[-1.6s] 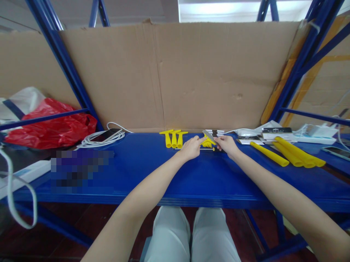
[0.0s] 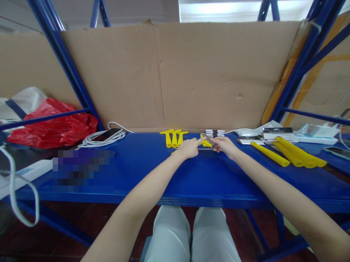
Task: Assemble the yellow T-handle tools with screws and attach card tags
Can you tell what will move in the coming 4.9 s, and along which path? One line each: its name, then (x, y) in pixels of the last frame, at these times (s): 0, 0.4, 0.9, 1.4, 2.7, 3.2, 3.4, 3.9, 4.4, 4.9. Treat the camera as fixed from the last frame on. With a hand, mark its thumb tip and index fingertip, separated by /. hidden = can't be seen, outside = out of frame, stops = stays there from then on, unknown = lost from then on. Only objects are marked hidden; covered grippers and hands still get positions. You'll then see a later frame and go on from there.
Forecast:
metal scraper blade: (207, 138) (205, 136) (204, 139) (203, 137) (200, 134) (200, 133) (200, 133) (200, 134) (200, 136) (199, 138)
yellow plastic clamp plate: (208, 144) (208, 144) (208, 144) hidden (213, 132) (211, 133) (211, 133) (212, 133) (214, 134) (216, 135)
left hand: (194, 147)/(205, 137) (192, 143)/(202, 134) (192, 147)/(204, 137) (191, 147)/(202, 136) (190, 146)/(201, 134) (189, 146)/(201, 134) (189, 146)/(200, 135) (190, 147)/(200, 135) (190, 146)/(199, 136) (190, 147)/(198, 137)
right hand: (208, 138)/(211, 143) (214, 137)/(213, 141) (208, 144)/(213, 142) (211, 143)/(215, 140) (203, 136)/(209, 138) (201, 140)/(208, 140) (201, 141)/(207, 140) (199, 139)/(207, 139) (206, 136)/(209, 136) (212, 135)/(210, 134)

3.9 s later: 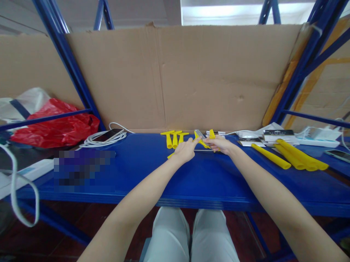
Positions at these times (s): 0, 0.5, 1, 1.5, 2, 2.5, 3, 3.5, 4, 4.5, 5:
yellow plastic clamp plate: (212, 135) (214, 136) (217, 137) (216, 136) (212, 136) (212, 136) (208, 138) (206, 140) (205, 141) (205, 142) (202, 139)
left hand: (190, 148)/(201, 136) (190, 148)/(200, 137) (190, 148)/(199, 138) (191, 148)/(199, 138) (190, 149)/(200, 138) (191, 148)/(200, 139) (193, 148)/(202, 140) (194, 149)/(203, 142) (195, 149)/(202, 143) (195, 150)/(203, 141) (192, 147)/(199, 139)
right hand: (200, 140)/(208, 141) (207, 137)/(210, 137) (212, 136)/(211, 136) (212, 136)/(212, 136) (210, 136)/(212, 136) (211, 134)/(210, 134) (208, 135)/(206, 135) (204, 138)/(203, 138) stops

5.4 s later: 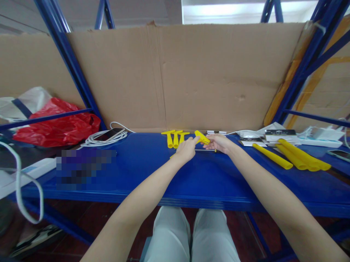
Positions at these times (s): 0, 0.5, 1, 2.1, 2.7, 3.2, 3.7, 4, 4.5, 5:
yellow plastic clamp plate: (202, 138) (203, 138) (203, 139) (204, 139) (205, 142) (205, 144) (206, 143) (206, 144) (210, 146) (210, 145)
left hand: (193, 146)/(199, 138) (193, 147)/(199, 139) (193, 147)/(200, 140) (194, 146)/(202, 138) (196, 150)/(204, 142) (196, 151)/(204, 143) (196, 151)/(204, 143) (196, 152)/(204, 143) (198, 150)/(207, 144) (198, 149)/(207, 144)
right hand: (205, 137)/(202, 138) (206, 139)/(205, 139) (205, 140)/(207, 139) (204, 139)/(204, 141) (222, 143)/(218, 143) (221, 144)/(221, 144) unknown

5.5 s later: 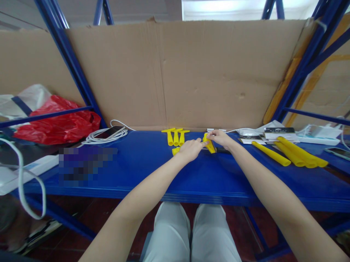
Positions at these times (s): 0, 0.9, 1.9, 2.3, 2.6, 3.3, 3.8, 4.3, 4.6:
yellow plastic clamp plate: (209, 143) (204, 138) (200, 133) (198, 135) (199, 135) (199, 135) (201, 134) (200, 133) (199, 132)
small silver screw: hidden hidden hidden hidden hidden (222, 138) (206, 138) (205, 137) (203, 135)
left hand: (196, 146)/(207, 143) (194, 145)/(201, 136) (200, 145)/(201, 140) (201, 146)/(198, 142) (202, 146)/(199, 142) (203, 146)/(200, 142) (204, 146)/(201, 142) stops
right hand: (207, 137)/(207, 138) (201, 140)/(201, 138) (224, 136)/(222, 139) (228, 142)/(225, 143) (227, 143)/(225, 143) (223, 139)/(221, 142) (207, 138)/(206, 140) (204, 137)/(205, 137) (204, 136)/(204, 131)

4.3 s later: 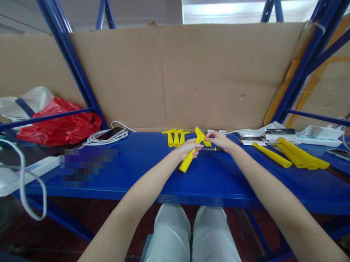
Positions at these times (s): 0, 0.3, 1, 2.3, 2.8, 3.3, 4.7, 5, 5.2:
yellow T-shaped scraper handle: (191, 152) (192, 151) (189, 149) (187, 148) stops
yellow plastic clamp plate: (200, 134) (199, 133) (190, 131) (187, 132) stops
black and yellow screwdriver: (216, 149) (216, 149) (215, 146) (236, 125) (237, 125) hidden (231, 126) stops
small silver screw: (205, 138) (204, 136) hidden (193, 134) stops
left hand: (204, 147)/(203, 142) (203, 145)/(202, 141) (196, 140)/(192, 137) (193, 141)/(190, 137) (194, 141)/(190, 137) (195, 140)/(190, 137) (192, 141)/(188, 138) stops
right hand: (204, 138)/(205, 138) (205, 137)/(205, 133) (224, 150)/(224, 146) (258, 114)/(254, 120) (259, 113)/(255, 120) unknown

